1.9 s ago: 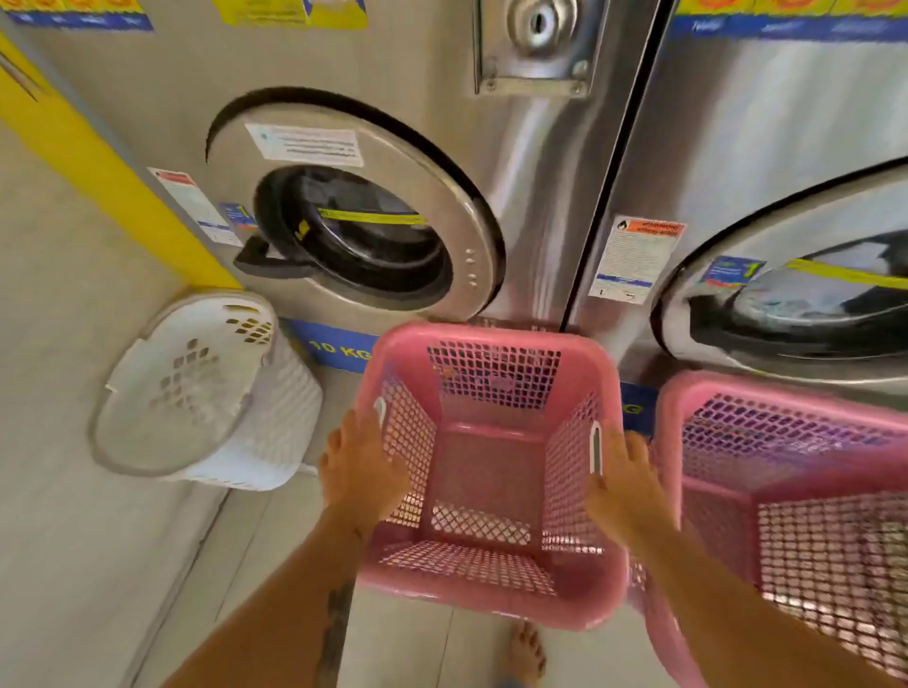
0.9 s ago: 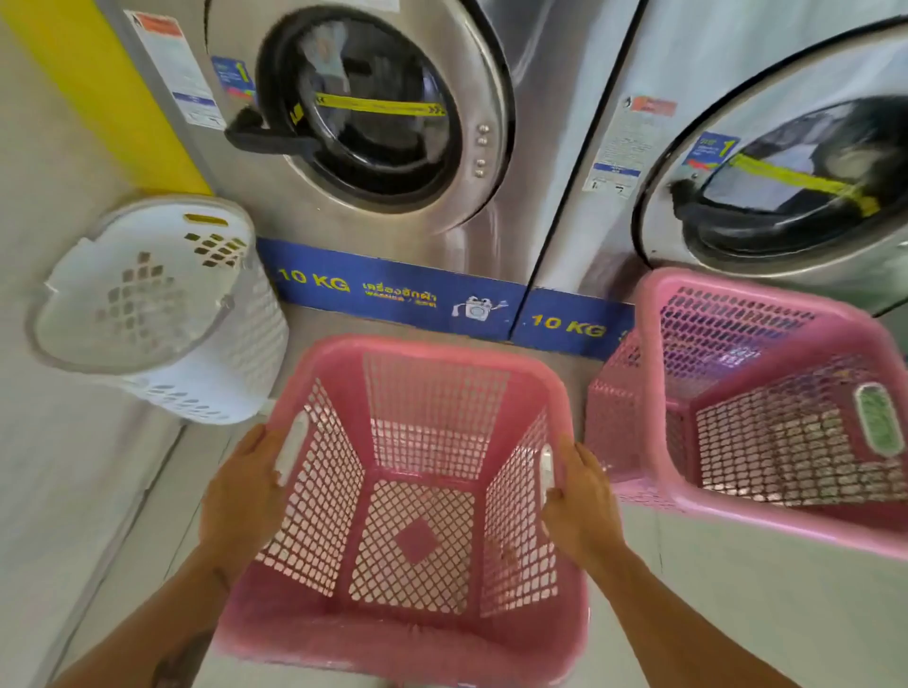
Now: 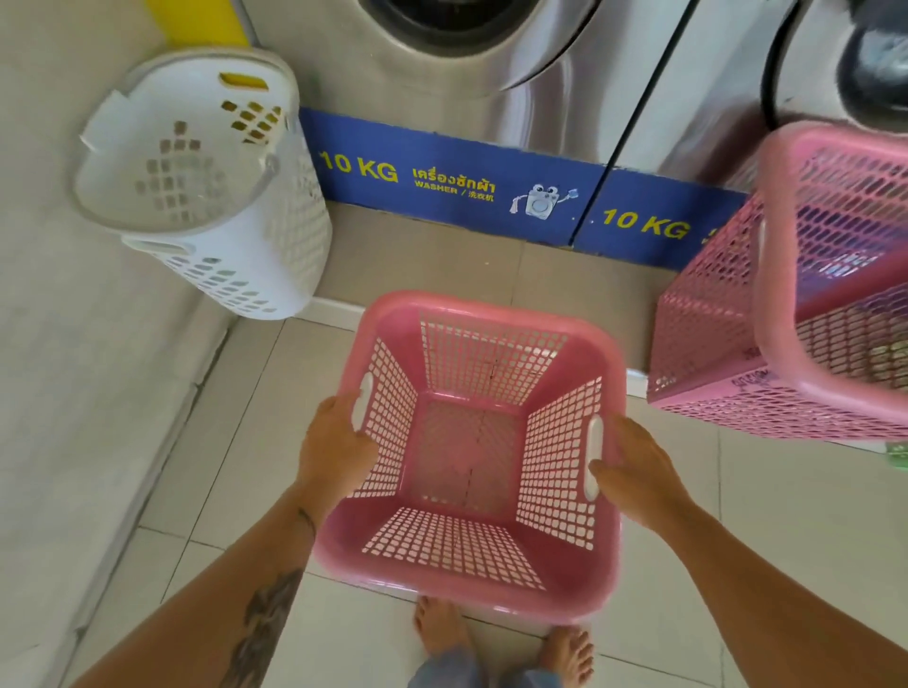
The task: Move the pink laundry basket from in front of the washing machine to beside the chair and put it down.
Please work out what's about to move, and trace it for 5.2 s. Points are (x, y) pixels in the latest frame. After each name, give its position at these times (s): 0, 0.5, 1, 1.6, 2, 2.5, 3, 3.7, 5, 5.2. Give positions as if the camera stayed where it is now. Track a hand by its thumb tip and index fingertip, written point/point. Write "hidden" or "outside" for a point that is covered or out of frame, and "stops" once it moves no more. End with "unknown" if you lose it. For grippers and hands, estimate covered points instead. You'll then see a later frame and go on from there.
pink laundry basket: (472, 454) (430, 413) stops
pink laundry basket: (802, 291) (802, 291) (831, 315) (784, 340) (789, 370) (813, 506) (766, 496) (789, 490) stops
left hand: (369, 432)/(379, 388) (658, 314)/(689, 285) outside (753, 276)/(806, 203) (747, 339)/(787, 264) (768, 471)/(806, 382) (709, 496)/(716, 424) outside outside outside
right hand: (594, 464)/(596, 409) outside outside outside outside outside outside outside outside outside

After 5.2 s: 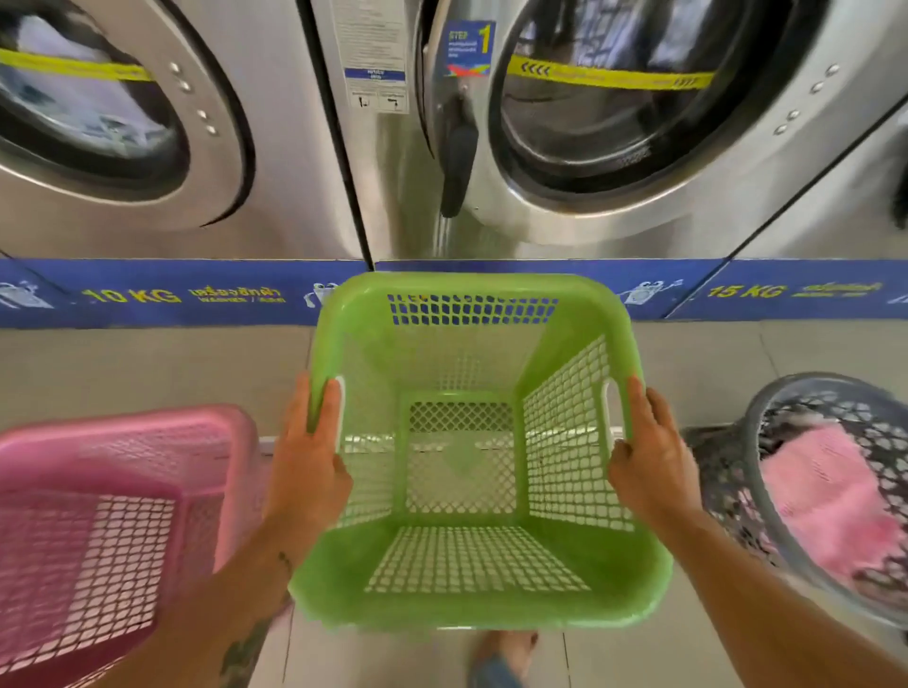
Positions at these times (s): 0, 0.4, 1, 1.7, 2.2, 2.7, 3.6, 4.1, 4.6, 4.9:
green laundry basket: (475, 451) (484, 563) (486, 562) (490, 492) (490, 492) (490, 492) hidden hidden hidden hidden
left hand: (323, 464)/(331, 385) (323, 581)/(328, 500) (341, 614)/(349, 551) outside unknown
right hand: (626, 461)/(632, 387) (629, 586)/(624, 496) (601, 613)/(602, 534) outside outside outside outside outside outside unknown

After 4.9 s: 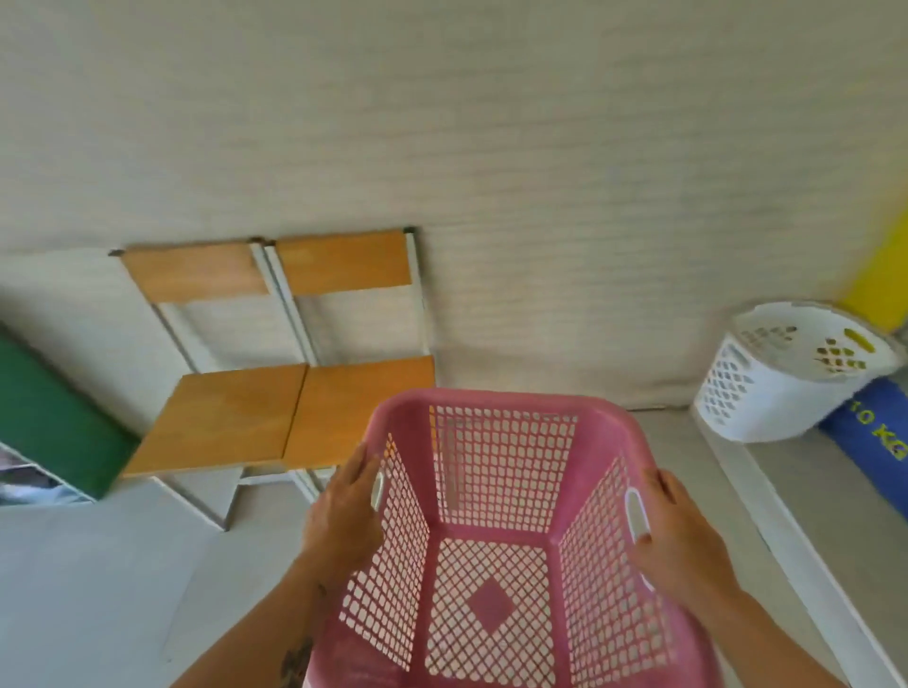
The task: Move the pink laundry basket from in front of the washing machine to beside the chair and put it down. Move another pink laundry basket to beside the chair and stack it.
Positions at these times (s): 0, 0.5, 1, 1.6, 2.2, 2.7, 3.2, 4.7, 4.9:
pink laundry basket: (504, 560) (145, 603) outside outside (47, 486) (60, 475) (53, 488) stops
left hand: (379, 511)/(389, 454) outside outside outside outside outside outside outside outside
right hand: (645, 539)/(638, 459) (275, 524)/(256, 458) (62, 439)/(55, 393) (15, 412)/(9, 368) (91, 443)/(108, 424) (85, 444)/(113, 422) outside/(28, 383) outside outside

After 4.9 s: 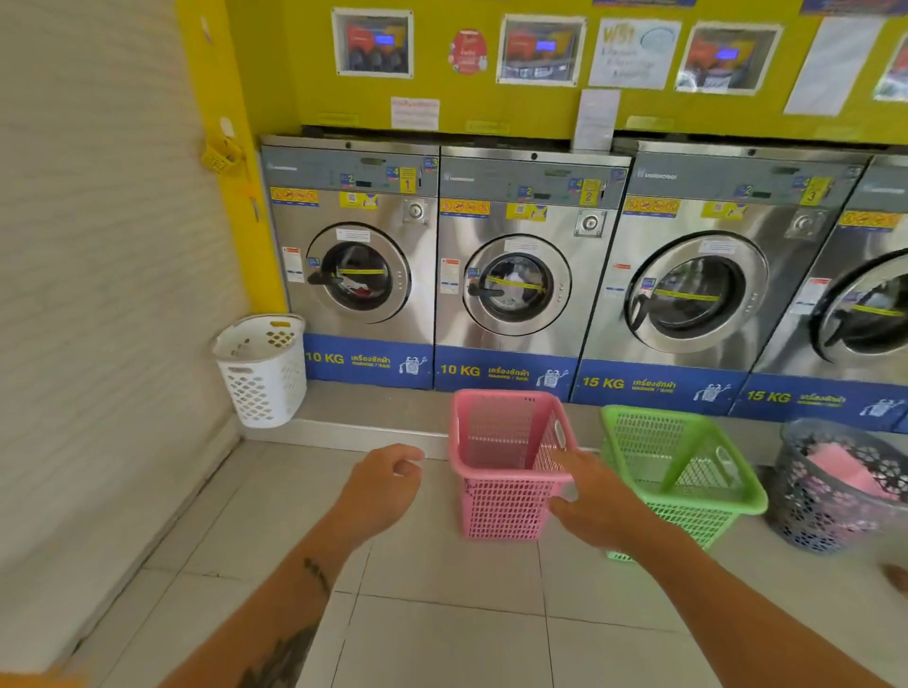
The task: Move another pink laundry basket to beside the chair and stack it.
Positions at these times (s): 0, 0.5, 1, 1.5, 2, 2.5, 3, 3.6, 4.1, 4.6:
pink laundry basket: (508, 461) (508, 461) (508, 461) (512, 463) (501, 439) (510, 424) (487, 567) outside hidden hidden
left hand: (419, 464)/(434, 454) (502, 386)/(507, 388) (492, 396)/(483, 388) (465, 437)/(459, 406) (461, 405)/(446, 381) (467, 415)/(442, 381) outside/(355, 672) unknown
right hand: (552, 496)/(549, 452) (592, 412)/(592, 398) (574, 399)/(570, 393) (558, 437)/(557, 414) (554, 399)/(545, 377) (563, 369)/(541, 345) (499, 453)/(459, 421) outside unknown

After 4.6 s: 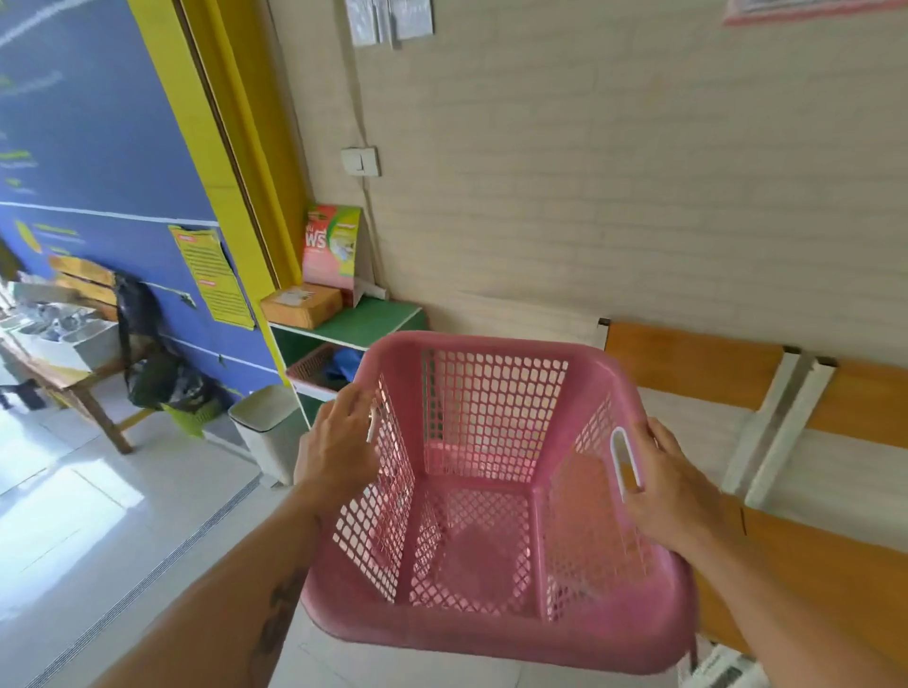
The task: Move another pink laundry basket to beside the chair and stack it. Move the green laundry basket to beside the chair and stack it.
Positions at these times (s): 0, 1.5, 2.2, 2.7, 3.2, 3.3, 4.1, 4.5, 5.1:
pink laundry basket: (497, 496) (459, 515) (451, 516) stops
left hand: (373, 435)/(374, 385) (399, 471)/(409, 462) (540, 461)/(562, 464) outside unknown
right hand: (625, 485)/(624, 430) (513, 510)/(526, 483) (640, 552)/(678, 539) unknown

